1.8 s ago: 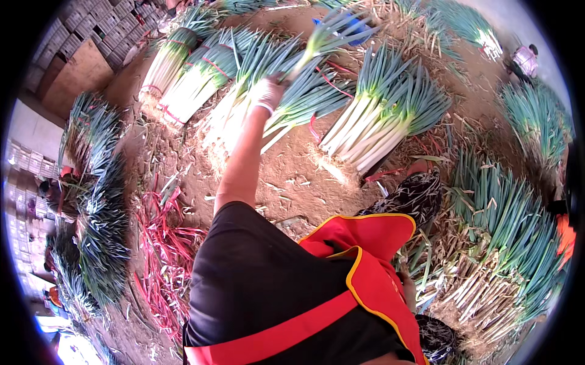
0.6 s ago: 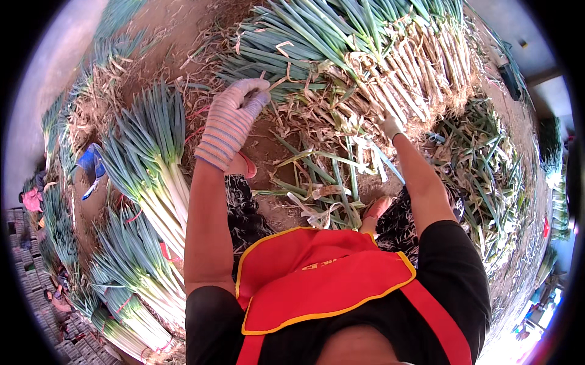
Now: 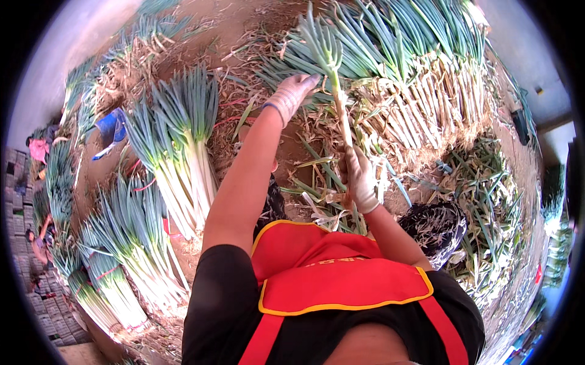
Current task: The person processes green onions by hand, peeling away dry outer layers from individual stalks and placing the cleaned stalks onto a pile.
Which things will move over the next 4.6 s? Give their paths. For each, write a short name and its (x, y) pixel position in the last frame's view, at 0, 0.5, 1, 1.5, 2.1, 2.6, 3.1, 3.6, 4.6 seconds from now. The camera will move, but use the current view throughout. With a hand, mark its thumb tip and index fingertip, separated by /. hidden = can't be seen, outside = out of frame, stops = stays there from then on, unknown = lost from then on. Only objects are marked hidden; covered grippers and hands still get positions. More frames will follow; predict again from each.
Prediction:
green onion stalk: (339, 100) (327, 90) (320, 95) (313, 86) (288, 85) (292, 88) (277, 97) (280, 61) (164, 74)
left hand: (318, 77)/(317, 80) (315, 71)/(319, 63) (341, 97)/(362, 108) (294, 61)/(312, 52) (264, 55)/(271, 54) (267, 53)/(277, 49) (258, 57)/(249, 49) (276, 51)/(285, 51) (156, 72)/(166, 72)
right hand: (350, 148)/(340, 150) (349, 159)/(347, 160) (350, 164)/(328, 185) (341, 148)/(321, 157) (326, 135)/(325, 137) (308, 115)/(299, 114) (344, 203)/(342, 197) (320, 147)/(315, 134) (361, 204)/(362, 201)

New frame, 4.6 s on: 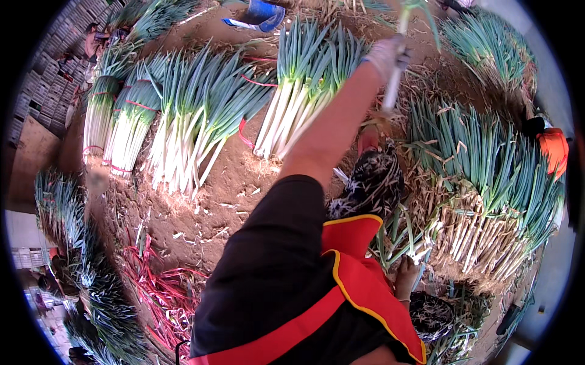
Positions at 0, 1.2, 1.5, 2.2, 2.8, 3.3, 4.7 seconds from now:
green onion stalk: (400, 44) (295, 104) (299, 103) hidden hidden hidden hidden
left hand: (400, 36)/(405, 45) (297, 105)/(292, 100) (302, 120)/(298, 115) (318, 141)/(306, 124) (318, 151)/(312, 134) (307, 143)/(300, 130) (318, 154)/(306, 144)
right hand: (404, 258)/(404, 256) (386, 265)/(384, 265) (386, 265)/(385, 265) (384, 263)/(384, 263) (383, 262)/(381, 263) stops

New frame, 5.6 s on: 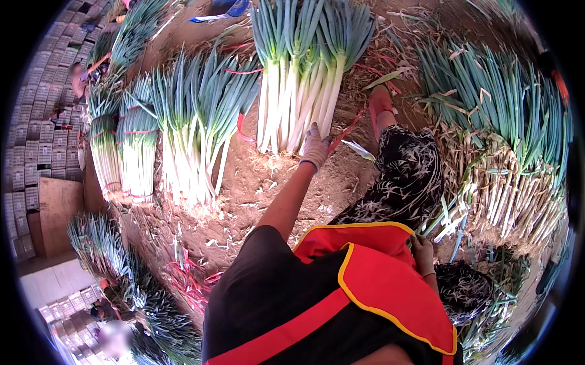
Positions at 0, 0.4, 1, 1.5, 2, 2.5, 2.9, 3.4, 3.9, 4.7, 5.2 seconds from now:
green onion stalk: hidden hidden hidden hidden hidden hidden hidden (509, 181) (509, 159) (498, 147) (486, 127)
left hand: (330, 138)/(312, 122) (311, 126)/(303, 120) (311, 146)/(303, 139) (280, 155)/(273, 154) (253, 139)/(272, 134) (268, 143)/(283, 141) (288, 149)/(294, 153) (316, 161)/(313, 164) (465, 97)/(462, 89) (509, 126)/(512, 117) (497, 107)/(499, 98)
right hand: (413, 236)/(412, 236) (414, 237)/(412, 237) (413, 238)/(415, 235) (415, 237)/(415, 235) (415, 235)/(414, 234) (408, 234)/(408, 236) (411, 217)/(415, 212) (497, 212)/(502, 210) (490, 188)/(486, 186) (504, 146)/(507, 141) (446, 217)/(450, 211)

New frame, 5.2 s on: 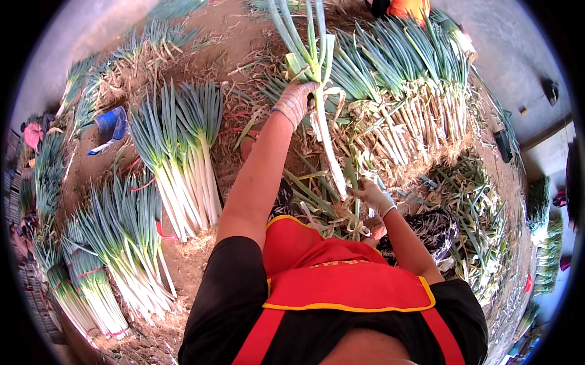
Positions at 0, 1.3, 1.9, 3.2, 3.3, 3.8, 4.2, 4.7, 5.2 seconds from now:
green onion stalk: (320, 105) (330, 73) (334, 44) (298, 81) (297, 84) (290, 94) (303, 79) (327, 203) (165, 140)
left hand: (317, 85)/(316, 77) (347, 117)/(346, 116) (333, 113)/(332, 116) (292, 62)/(308, 65) (291, 64)/(306, 67) (277, 70)/(286, 77) (313, 81)/(310, 83) (332, 213)/(333, 189) (174, 145)/(165, 134)
right hand: (347, 191)/(351, 184) (361, 152)/(364, 150) (366, 116)/(372, 116) (334, 126)/(324, 123) (332, 150)/(329, 136) (382, 212)/(376, 217) (372, 162)/(373, 153) (384, 124)/(383, 121) (392, 118)/(391, 121)

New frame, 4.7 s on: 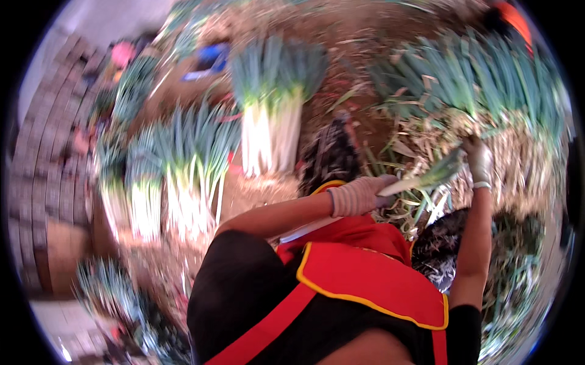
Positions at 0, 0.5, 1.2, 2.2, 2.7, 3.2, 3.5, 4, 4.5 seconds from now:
green onion stalk: (391, 190) (260, 80) (264, 105) (272, 113) hidden hidden hidden hidden hidden
green onion stalk: hidden hidden hidden hidden hidden hidden hidden (473, 133) (463, 95)
left hand: (392, 201)/(402, 179) (268, 86)/(263, 74) (266, 106)/(263, 102) (290, 125)/(275, 116) (252, 140)/(250, 134) (263, 150)/(272, 152) (280, 156)/(286, 160) (304, 179)/(305, 183) (433, 65)/(430, 61)
right hand: (473, 140)/(474, 137) (483, 139)/(481, 142) (473, 153)/(472, 157) (457, 152)/(457, 155) (465, 153)/(463, 155) (456, 168)/(457, 169) (466, 181)/(470, 173) (467, 175)/(472, 169) (456, 160)/(462, 151)

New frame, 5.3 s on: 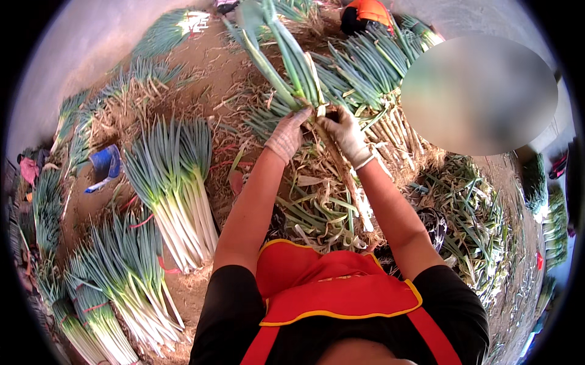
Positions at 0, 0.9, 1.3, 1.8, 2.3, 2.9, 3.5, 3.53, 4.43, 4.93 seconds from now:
green onion stalk: (315, 119) (296, 123) (302, 115) (309, 92) (307, 93) (281, 113) (260, 113) (260, 111) (292, 117) (303, 112)
left hand: (300, 110)/(306, 106) (283, 109)/(287, 107) (294, 110)/(297, 106) (328, 128)/(336, 137) (338, 188)/(336, 188) (271, 96)/(285, 97) (240, 96)/(262, 89) (242, 95)/(264, 88) (273, 97)/(289, 96) (303, 104)/(309, 110)
right hand: (317, 120)/(321, 111) (347, 187)/(338, 185) (347, 182)/(349, 179) (343, 170)/(339, 162) (343, 148)/(345, 144) (320, 167)/(313, 168) (355, 225)/(357, 218) (353, 218)/(356, 209) (305, 132)/(312, 124) (327, 168)/(327, 163)

